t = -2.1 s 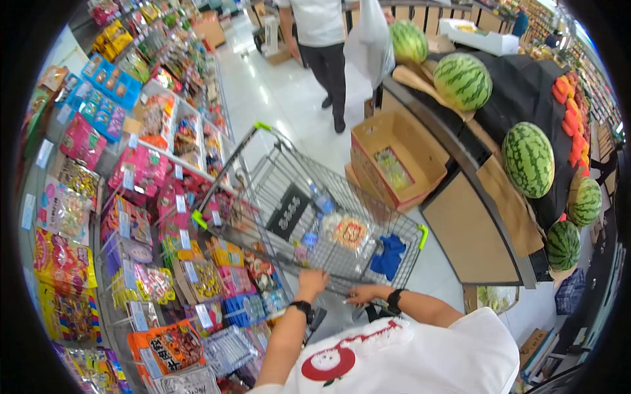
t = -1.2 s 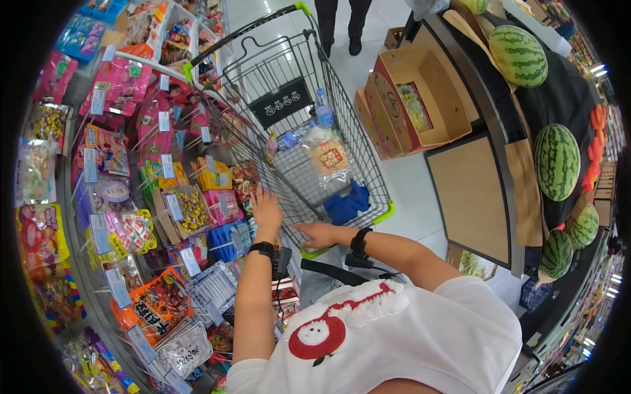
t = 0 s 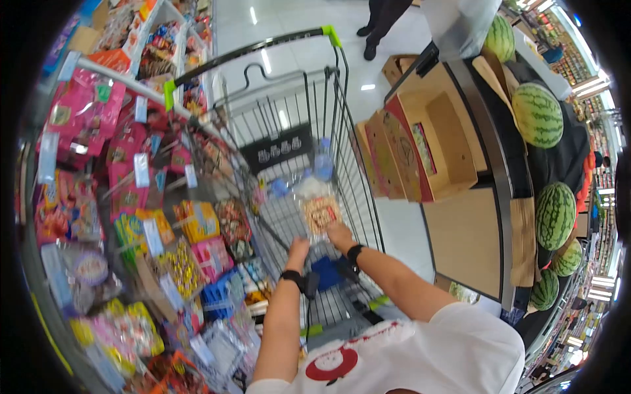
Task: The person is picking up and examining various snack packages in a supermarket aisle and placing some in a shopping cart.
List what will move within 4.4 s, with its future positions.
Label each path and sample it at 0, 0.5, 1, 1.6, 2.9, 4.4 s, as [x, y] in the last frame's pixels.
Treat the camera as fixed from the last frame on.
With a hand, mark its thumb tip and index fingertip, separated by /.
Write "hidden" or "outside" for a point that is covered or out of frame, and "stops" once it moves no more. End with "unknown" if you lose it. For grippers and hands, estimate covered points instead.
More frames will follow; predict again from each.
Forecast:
clear peanut bag with red label: [318, 212] [318, 211] [309, 235] [360, 391] hidden hidden
left hand: [308, 241]/[304, 240] [311, 230]/[305, 232] [301, 235]/[297, 241] outside unknown
right hand: [325, 230]/[330, 229] [326, 225]/[347, 224] [324, 241]/[329, 241] [382, 378]/[369, 369] outside unknown

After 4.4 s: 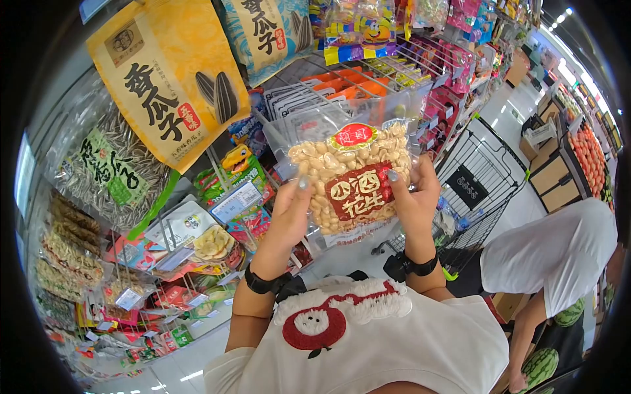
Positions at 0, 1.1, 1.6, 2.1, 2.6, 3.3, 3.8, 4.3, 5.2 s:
clear peanut bag with red label: [352, 180] [324, 225] [348, 243] [375, 245] [304, 270] [181, 347] [165, 340] [138, 326] [128, 328]
left hand: [305, 182]/[319, 173] [304, 253]/[300, 226] [288, 356]/[245, 208] [295, 333]/[242, 172] [296, 315]/[266, 284] [142, 356]/[155, 354] [141, 349]/[147, 345] [120, 326]/[120, 325] [113, 322]/[112, 319]
right hand: [391, 172]/[402, 166] [345, 217]/[337, 211] [368, 229]/[358, 223] [393, 231]/[384, 226] [322, 250]/[314, 248] [189, 331]/[183, 323] [166, 328]/[167, 324] [137, 317]/[135, 308] [133, 325]/[133, 317]

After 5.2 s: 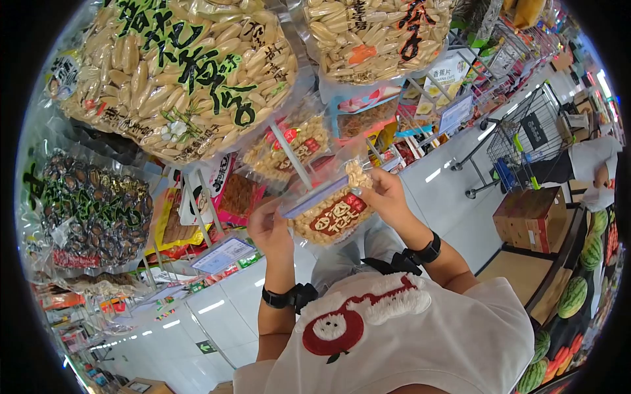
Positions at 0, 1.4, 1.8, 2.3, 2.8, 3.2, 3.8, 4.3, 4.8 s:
clear peanut bag with red label: [328, 207] [320, 192] [300, 169] [293, 150] [306, 157] stops
left hand: [282, 206]/[278, 201] [292, 206]/[282, 195] [288, 199]/[274, 182] [280, 190]/[272, 180] [348, 219]/[337, 215] [507, 197]/[507, 191] [533, 176]/[531, 174] [537, 139]/[536, 142] [520, 133]/[521, 137]
right hand: [358, 191]/[355, 179] [351, 180]/[354, 174] [333, 157]/[332, 153] [327, 154]/[335, 147] [400, 188]/[400, 171] [500, 203]/[498, 200] [532, 190]/[529, 190] [545, 149]/[542, 150] [528, 129]/[525, 133]

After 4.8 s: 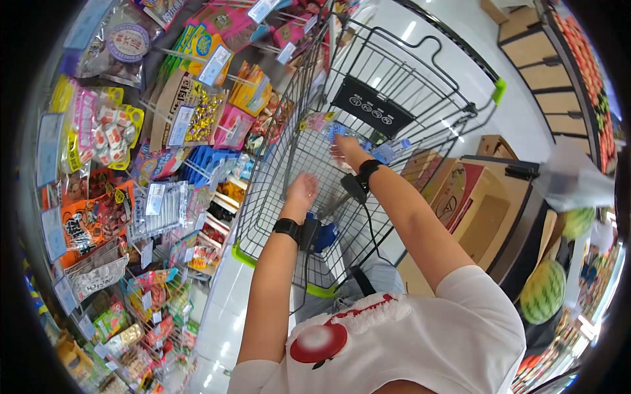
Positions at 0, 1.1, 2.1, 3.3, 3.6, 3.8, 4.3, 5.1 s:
wire shopping cart with green corners: [355, 148] [355, 148] [355, 148] [355, 148] [355, 148] [355, 148] [360, 140] [401, 142]
pink and yellow candy pouch: [317, 122] [321, 149] outside [168, 376] [179, 360] [204, 354] [262, 288] [229, 279]
left hand: [302, 172]/[312, 174] [326, 165]/[309, 142] outside outside [179, 391]/[171, 384] [200, 385]/[193, 376] [255, 316]/[253, 305] [212, 352]/[196, 319]
right hand: [335, 135]/[333, 145] [332, 144]/[329, 146] outside outside/[174, 393] [198, 391]/[190, 383] [220, 373]/[217, 364] [320, 297]/[326, 287] [336, 278]/[343, 271]

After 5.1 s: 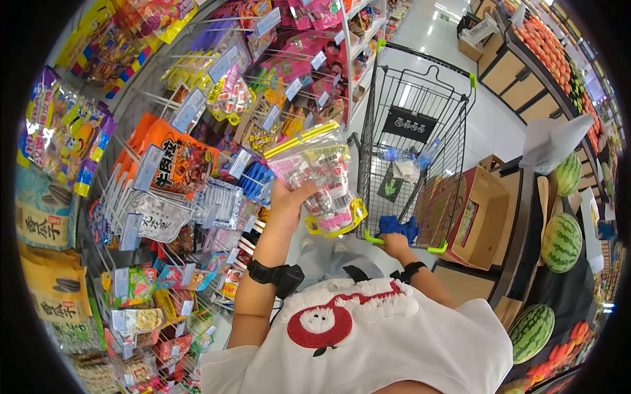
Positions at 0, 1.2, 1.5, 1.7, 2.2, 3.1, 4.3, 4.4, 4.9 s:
wire shopping cart with green corners: [409, 153] [411, 125] stops
pink and yellow candy pouch: [317, 179] [287, 171] [288, 134] [273, 112] [248, 101] [250, 99] [225, 87] [223, 87] [231, 99]
left hand: [318, 184]/[311, 161] [268, 179]/[274, 150] [268, 136]/[264, 115] [264, 126]/[258, 113] [240, 111]/[231, 103] [237, 103]/[228, 101] [220, 97]/[201, 79] [218, 98]/[202, 81] [254, 129]/[234, 110]
right hand: [377, 247]/[383, 242] [276, 167]/[258, 173] [284, 131]/[277, 125] [282, 117]/[284, 102] [258, 108]/[262, 86] [257, 102]/[260, 81] [237, 97]/[241, 82] [237, 99]/[242, 84] [277, 123]/[284, 104]

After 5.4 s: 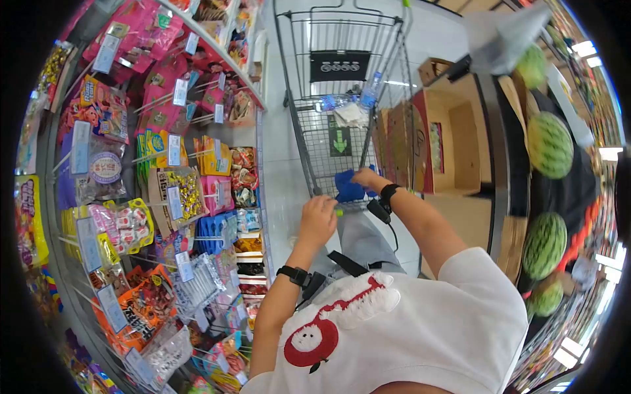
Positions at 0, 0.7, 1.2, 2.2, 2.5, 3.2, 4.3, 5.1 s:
wire shopping cart with green corners: [343, 103] [335, 99] [341, 177] [354, 213] stops
blue cloth: [350, 184] [345, 170] [329, 278] outside outside outside [343, 360] outside
left hand: [333, 213]/[334, 202] [346, 199]/[341, 191] [322, 307]/[315, 299] outside outside outside outside outside/[323, 390]
right hand: [350, 182]/[354, 181] [345, 162]/[346, 159] [314, 218]/[316, 210] outside outside outside [326, 313]/[320, 305] [380, 392]/[379, 386]

